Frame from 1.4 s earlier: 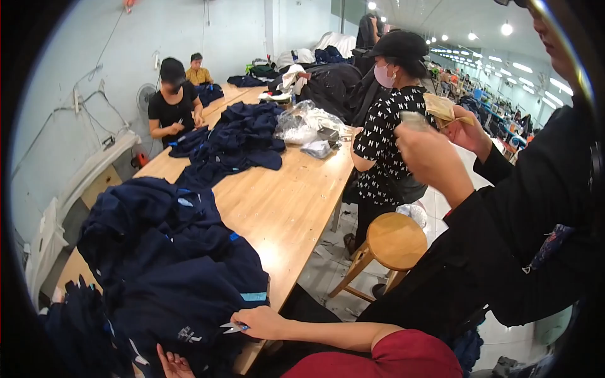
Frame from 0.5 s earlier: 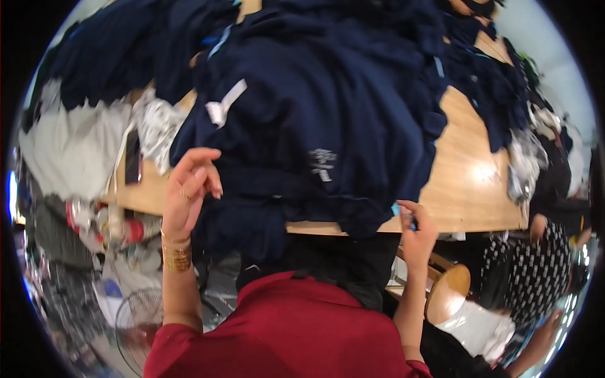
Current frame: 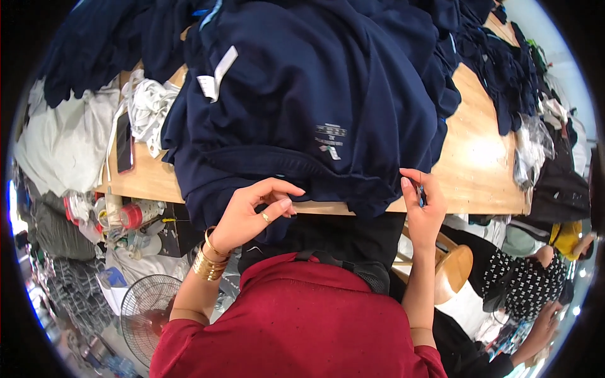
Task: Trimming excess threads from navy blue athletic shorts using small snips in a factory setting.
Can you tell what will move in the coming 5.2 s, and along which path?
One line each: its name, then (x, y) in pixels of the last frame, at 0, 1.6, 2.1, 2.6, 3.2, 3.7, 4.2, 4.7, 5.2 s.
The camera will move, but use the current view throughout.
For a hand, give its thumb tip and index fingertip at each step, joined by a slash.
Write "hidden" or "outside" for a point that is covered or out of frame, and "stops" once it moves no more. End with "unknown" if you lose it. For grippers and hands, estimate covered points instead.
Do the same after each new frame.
small blue-handled thread snips: (421, 195) (433, 160) (578, 142) (474, 134) (434, 119) (542, 143) (515, 109) (450, 92) (425, 70)
navy athletic shorts with light blue stripe: (302, 113) (391, 128) (540, 92) (270, 88) (320, 57) (381, 26) (368, 44) (363, 44) (356, 48)
left hand: (287, 200)/(297, 191) (539, 208)/(569, 149) unknown
right hand: (403, 181)/(406, 173) (420, 160)/(433, 148) (575, 147)/(578, 152) (467, 126)/(466, 126) (419, 108)/(418, 117) (535, 126)/(531, 127) (505, 90)/(503, 95) (430, 85)/(431, 80) (407, 66)/(408, 62)

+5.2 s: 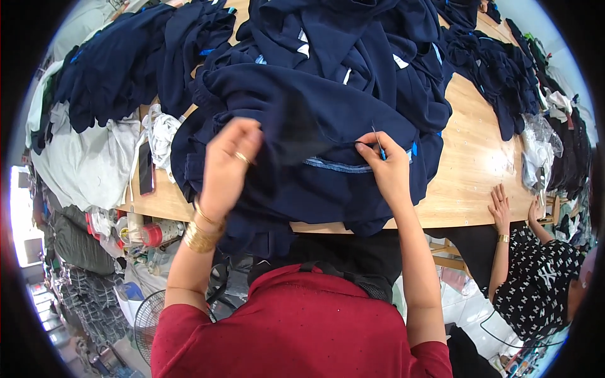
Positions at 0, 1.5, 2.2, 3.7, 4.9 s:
small blue-handled thread snips: (380, 146) (359, 129) (388, 156) (371, 135) (365, 153)
navy athletic shorts with light blue stripe: (302, 142) (293, 144) (298, 141) (284, 148) (285, 145)
left hand: (259, 137)/(265, 135) (278, 60)/(277, 48) (320, 157)/(331, 148) (323, 156)/(328, 139) (300, 146)/(301, 144)
right hand: (360, 145)/(363, 140) (331, 131)/(336, 138) (365, 150)/(360, 156) (338, 136)/(339, 138) (350, 160)/(366, 156)

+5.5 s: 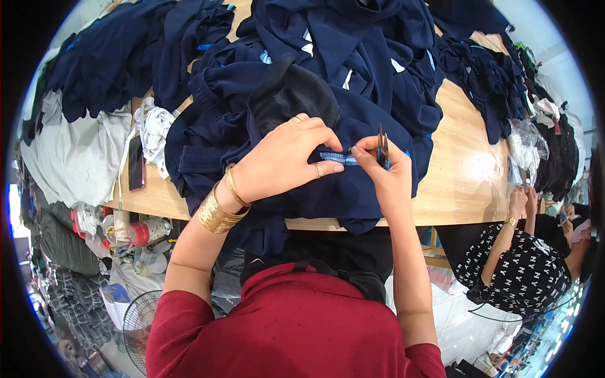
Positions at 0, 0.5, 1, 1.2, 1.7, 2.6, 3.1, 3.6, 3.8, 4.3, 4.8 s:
small blue-handled thread snips: (383, 150) (380, 152) (366, 162) (364, 162) (415, 141) (390, 149) (371, 141) (421, 130) (431, 173) (422, 176) (421, 182)
left hand: (335, 164)/(333, 149) (344, 147)/(338, 143) (345, 145)/(337, 142) (344, 146)/(338, 144) (368, 178)/(362, 175) (357, 116)/(353, 117) (359, 117)/(356, 120) (375, 270)/(366, 260) (309, 197)/(308, 185) (233, 173)/(230, 168) (272, 199)/(261, 191)
right hand: (355, 150)/(357, 149) (362, 152)/(374, 147) (356, 166)/(372, 162) (354, 166)/(370, 163) (404, 145)/(411, 149) (382, 150)/(392, 149) (362, 139)/(376, 145) (411, 131)/(420, 133) (420, 166)/(427, 167) (411, 171)/(416, 173) (409, 175)/(414, 176)

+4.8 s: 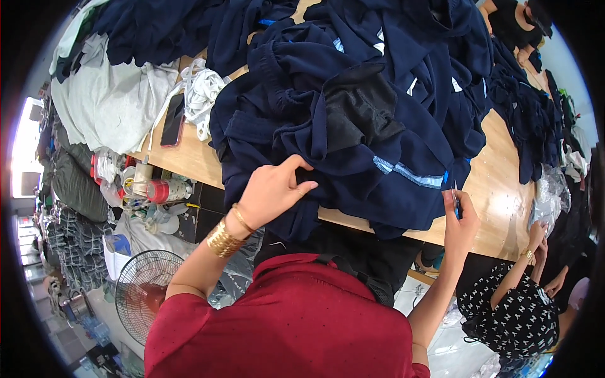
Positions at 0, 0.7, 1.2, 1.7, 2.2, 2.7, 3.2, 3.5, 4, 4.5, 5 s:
small blue-handled thread snips: (457, 202) (464, 218) (458, 214) (452, 212) (434, 181) (444, 182) (455, 184) (449, 195) (445, 205) (432, 205) (426, 206)
navy athletic shorts with light blue stripe: (348, 142) (348, 142) (348, 142) (348, 142) (364, 143) (357, 150) (340, 154) (332, 151) (333, 155) stops
left hand: (313, 184)/(304, 173) (289, 235)/(279, 243) (294, 175)/(297, 164) (330, 239)/(327, 236) (388, 146)/(393, 133) (387, 156)/(396, 140) (394, 183)/(400, 164) (396, 187)/(396, 170) (395, 198)/(397, 182) (394, 197)/(398, 180) (399, 200)/(398, 183)
right hand: (447, 193)/(450, 195) (454, 205)/(455, 205) (451, 206)/(453, 206) (444, 206)/(447, 204) (421, 175)/(428, 166) (417, 173)/(425, 171) (428, 181)/(426, 175) (423, 189)/(423, 185) (417, 199)/(421, 198) (417, 209)/(437, 194) (412, 209)/(431, 199)

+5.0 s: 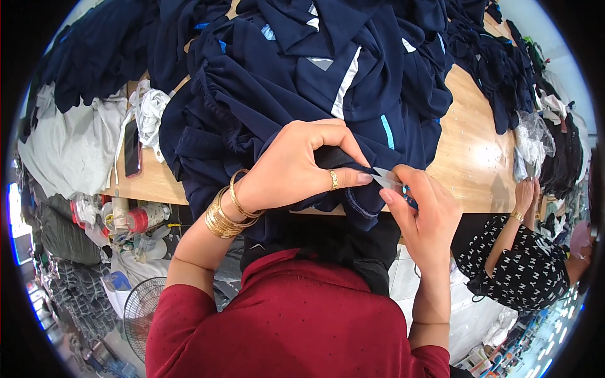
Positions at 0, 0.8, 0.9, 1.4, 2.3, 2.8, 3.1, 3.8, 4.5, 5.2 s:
small blue-handled thread snips: (392, 183) (387, 184) (388, 184) (387, 185) (388, 187) (384, 185) (407, 175) (401, 172) (476, 137) (405, 96)
navy athletic shorts with light blue stripe: (285, 147) (284, 146) (284, 146) (284, 146) (284, 146) (283, 145) (283, 144) (288, 146) (294, 94) (288, 116)
left hand: (359, 183)/(355, 165) (359, 187)/(354, 167) (358, 186)/(354, 167) (352, 183)/(355, 166) (356, 186)/(357, 168) (353, 184)/(357, 169) (354, 180)/(358, 164) (249, 97)/(247, 82) (141, 57)/(138, 43) (315, 73)/(326, 58)
right hand: (377, 190)/(396, 175) (371, 189)/(390, 176) (373, 189)/(391, 177) (371, 190)/(391, 175) (374, 191)/(392, 179) (371, 188)/(387, 176) (389, 181)/(402, 165) (391, 175)/(396, 165) (453, 124)/(454, 117) (383, 98)/(377, 97)

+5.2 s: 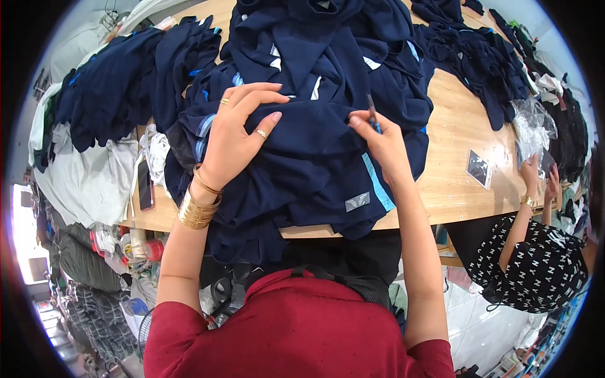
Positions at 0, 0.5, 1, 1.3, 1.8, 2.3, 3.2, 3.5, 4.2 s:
small blue-handled thread snips: (373, 115) (356, 163) (363, 185) (372, 130) (406, 142) (444, 128) (358, 154) (463, 128) (483, 158)
navy athletic shorts with light blue stripe: (274, 151) (270, 155) (266, 159) (266, 157) (266, 155) (293, 153) (256, 173) (287, 158) (299, 162)
left hand: (275, 113)/(281, 98) (346, 124)/(336, 114) (274, 166)/(273, 150) (272, 181)/(271, 166) (222, 195)/(216, 197) (272, 225)/(271, 218) (236, 153)/(202, 129) (235, 144)/(212, 123) (298, 169)/(291, 121)
right hand: (351, 122)/(348, 122) (334, 167)/(332, 156) (352, 179)/(347, 163) (355, 137)/(351, 129) (381, 143)/(378, 136) (425, 121)/(425, 113) (339, 148)/(342, 135) (441, 119)/(442, 113) (463, 153)/(467, 142)

